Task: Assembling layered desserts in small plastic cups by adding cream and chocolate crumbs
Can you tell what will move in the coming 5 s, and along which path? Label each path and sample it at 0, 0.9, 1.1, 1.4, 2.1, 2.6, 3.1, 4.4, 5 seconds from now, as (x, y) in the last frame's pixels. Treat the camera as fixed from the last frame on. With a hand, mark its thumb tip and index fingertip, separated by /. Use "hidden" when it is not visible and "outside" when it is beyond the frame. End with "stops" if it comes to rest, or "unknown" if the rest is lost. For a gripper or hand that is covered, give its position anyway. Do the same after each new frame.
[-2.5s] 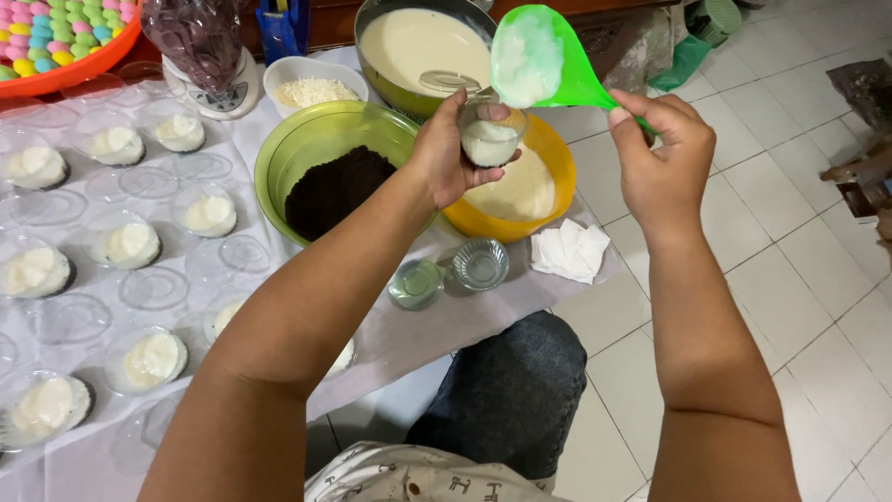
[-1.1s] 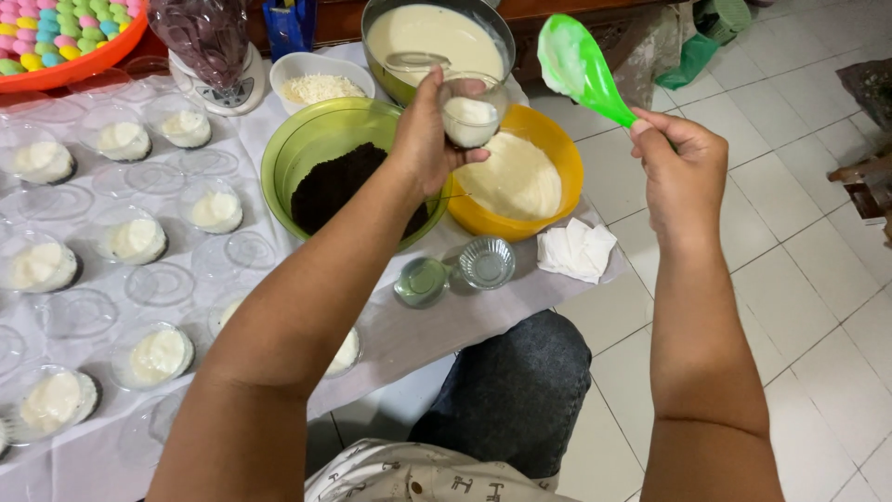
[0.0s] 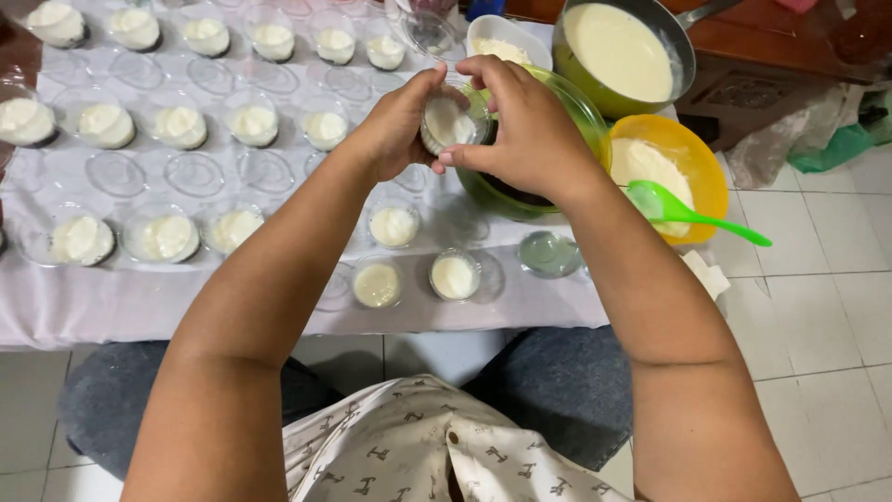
metal spoon: hidden (550, 179) (550, 179) (550, 179) (550, 179) (550, 179) (550, 179) hidden (538, 143)
clear plastic cup with hinged lid: (453, 121) (421, 123) (386, 128) (275, 181) (225, 268) (228, 268) hidden (200, 288) (200, 288)
clear plastic cup with hinged lid: hidden hidden hidden hidden hidden hidden hidden (588, 188) (432, 141)
left hand: (438, 64)/(466, 106) (385, 93)/(407, 113) (284, 77)/(312, 104) (135, 106)/(160, 121) (106, 249)/(101, 249) (112, 262)/(105, 270) (319, 203)/(308, 188) (571, 207)/(563, 147) (405, 99)/(430, 111)
right hand: (454, 159)/(459, 70) (424, 153)/(429, 79) (396, 159)/(390, 82) (301, 209)/(263, 139) (266, 283)/(204, 249) (272, 279)/(206, 251) (439, 216)/(423, 184) (585, 210)/(620, 146) (571, 143)/(566, 144)

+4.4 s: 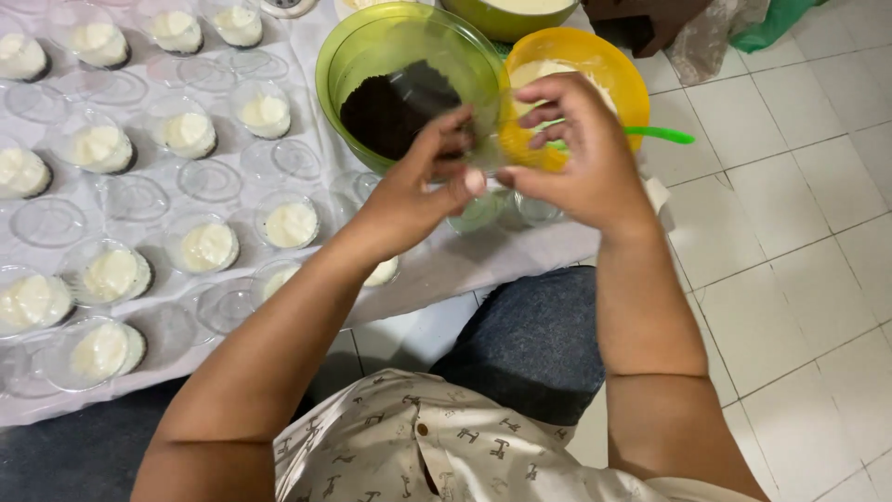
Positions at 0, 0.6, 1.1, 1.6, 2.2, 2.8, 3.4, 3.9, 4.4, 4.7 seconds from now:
metal spoon: hidden (456, 106) (452, 114) (458, 109) (428, 57) (438, 113) (409, 114) (401, 103) (406, 110) (407, 144)
clear plastic cup with hinged lid: (499, 151) (323, 131) (326, 134) (335, 129) (402, 94) (412, 142) (375, 99) (363, 94) (369, 138) (381, 178)
left hand: (480, 177)/(467, 109) (273, 91)/(315, 97) (286, 89)/(325, 105) (289, 82)/(333, 98) (364, 35)/(417, 59) (391, 77)/(433, 111) (332, 109)/(347, 56) (329, 118)/(323, 57) (329, 74)/(390, 108) (385, 123)/(414, 184)
right hand: (503, 175)/(521, 97) (492, 98)/(487, 100) (473, 115)/(471, 112) (490, 112)/(487, 106) (477, 35)/(472, 45) (481, 71)/(470, 80) (460, 109)/(459, 101) (454, 95)/(453, 96) (448, 82)/(443, 85) (438, 114)/(438, 117)

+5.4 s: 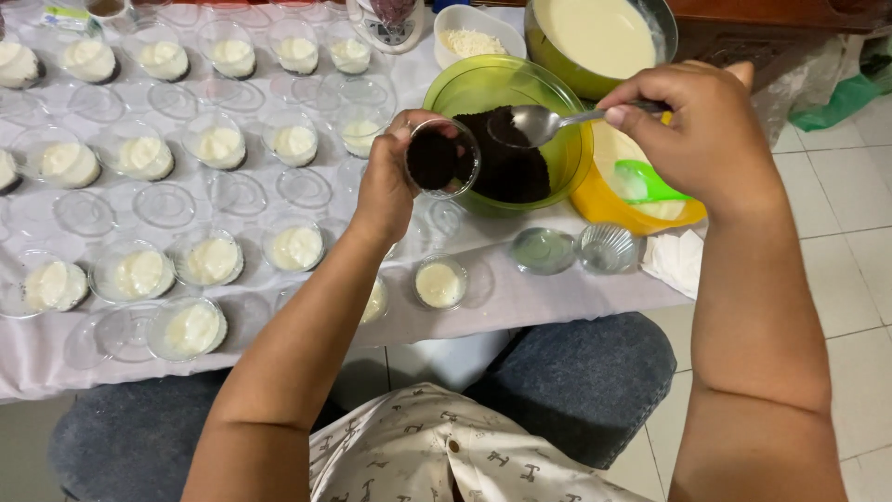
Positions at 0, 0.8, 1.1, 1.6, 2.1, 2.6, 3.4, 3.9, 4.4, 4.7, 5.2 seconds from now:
green plastic ladle: (658, 187) (656, 183) (682, 156) (648, 144) (619, 159) (646, 140) (810, 106) (794, 92) (793, 93) (800, 87) (794, 95)
metal spoon: (569, 120) (629, 142) stops
clear plastic cup with hinged lid: (440, 156) (449, 145) (468, 142) (472, 145) (467, 144) (475, 142) (668, 118) (670, 117) (671, 118) (672, 124) (685, 134)
left hand: (399, 138)/(441, 124) (408, 106)/(461, 109) (434, 105)/(484, 112) (442, 106)/(488, 116) (437, 103)/(481, 115) (450, 95)/(488, 103) (674, 62)/(686, 91) (670, 62)/(689, 83) (660, 64)/(687, 84) (654, 75)/(685, 105) (680, 81)/(705, 108)
right hand: (612, 118)/(611, 108) (703, 188)/(696, 194) (723, 163)/(717, 156) (676, 151)/(670, 157) (653, 168)/(635, 168) (685, 160)/(676, 160) (866, 142)/(858, 139) (849, 118)/(855, 108) (846, 126)/(857, 112) (849, 130)/(862, 119) (841, 150)/(836, 145)

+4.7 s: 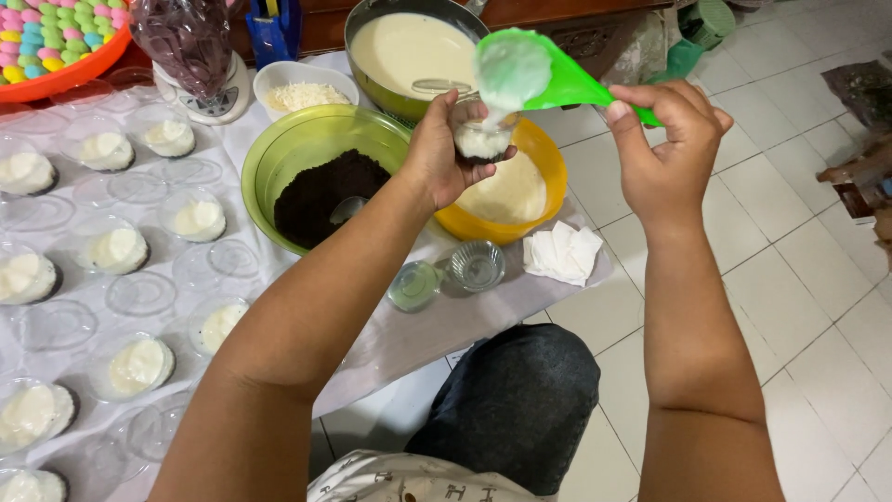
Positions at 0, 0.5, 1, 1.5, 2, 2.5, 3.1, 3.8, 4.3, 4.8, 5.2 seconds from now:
green plastic ladle: (552, 79) (563, 83) (605, 72) (525, 183) (485, 194) stops
clear plastic cup with hinged lid: (482, 131) (495, 138) (484, 138) (421, 148) (311, 193) (69, 292) outside outside outside outside outside
left hand: (448, 92)/(487, 111) (468, 93)/(506, 110) (461, 88)/(494, 114) (389, 95)/(429, 120) (280, 140)/(330, 154) (12, 251)/(79, 229) outside outside outside outside (103, 324)/(58, 309)
right hand: (607, 107)/(611, 95) (617, 123)/(613, 118) (655, 119)/(648, 110) (561, 178)/(563, 166) (303, 232)/(298, 123) (102, 326)/(20, 231) outside outside outside outside (217, 265)/(210, 248)

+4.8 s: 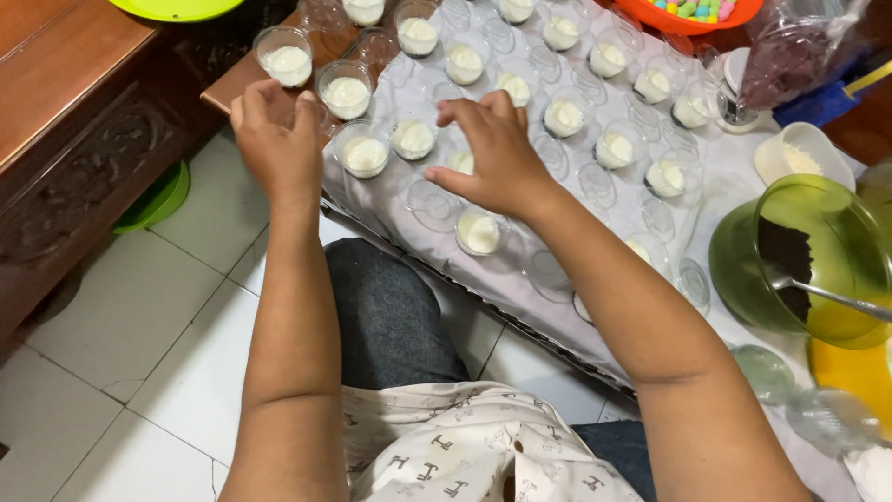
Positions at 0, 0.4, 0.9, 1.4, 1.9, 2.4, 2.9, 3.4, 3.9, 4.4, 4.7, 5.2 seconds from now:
metal spoon: (825, 294) (825, 294) (825, 294) (825, 294) (825, 294) (825, 294) (775, 289) (798, 244) (786, 272) (815, 277) outside outside
clear plastic cup with hinged lid: hidden hidden (809, 403) (809, 403) (840, 415) (860, 393) (677, 241) (634, 224) (639, 229) (698, 218) (765, 222) (756, 268)
left hand: (303, 94)/(282, 91) (601, 214)/(597, 183) (708, 379)/(723, 346) (697, 385)/(733, 349) (719, 391)/(739, 339) (830, 390)/(846, 325) (677, 199)/(685, 206) (633, 178)/(645, 198) (646, 183)/(653, 205) (711, 170)/(709, 191) (793, 177)/(785, 201) (791, 220)/(785, 259)
right hand: (433, 177)/(439, 117) (682, 243)/(693, 230) (790, 414)/(809, 377) (780, 426)/(802, 378) (813, 436)/(851, 382) (817, 377)/outside (799, 303)/(806, 287) (830, 273)/(817, 270) (800, 291)/(794, 284) (839, 302)/(833, 292) outside outside

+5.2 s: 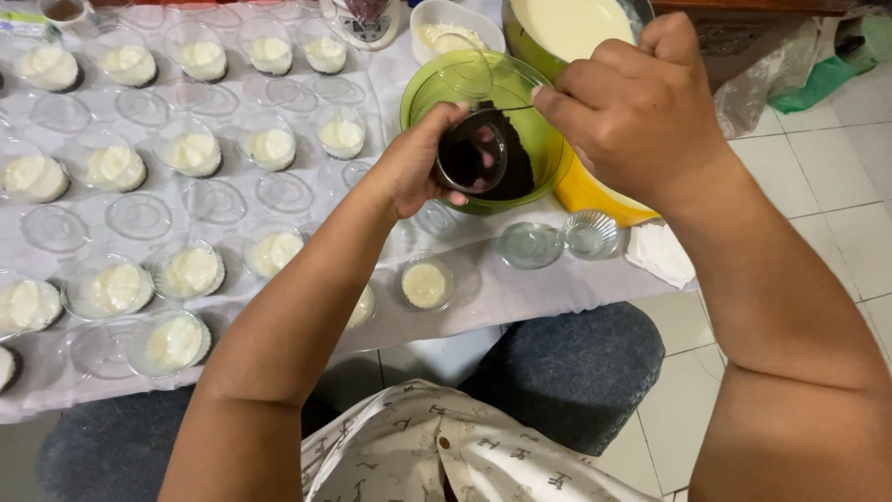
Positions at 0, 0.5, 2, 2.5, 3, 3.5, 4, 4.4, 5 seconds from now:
metal spoon: (513, 109) (499, 154) (497, 145) (540, 119) (517, 151) (507, 149) (515, 146) (515, 141) (518, 148)
clear plastic cup with hinged lid: (471, 158) (464, 153) (438, 169) (427, 159) (427, 155) (408, 141) (381, 143) (312, 136) (356, 129)
left hand: (457, 104)/(487, 134) (438, 110)/(476, 118) (404, 130)/(449, 140) (389, 112)/(443, 132) (392, 112)/(437, 129) (361, 98)/(418, 111) (332, 108)/(392, 116) (252, 91)/(326, 93) (313, 89)/(371, 101)
right hand: (548, 79)/(541, 87) (540, 144)/(535, 135) (536, 129)/(531, 131) (569, 116)/(566, 116) (542, 153)/(534, 144) (527, 147)/(526, 143) (534, 147)/(536, 146) (535, 140)/(541, 139) (544, 151)/(550, 150)

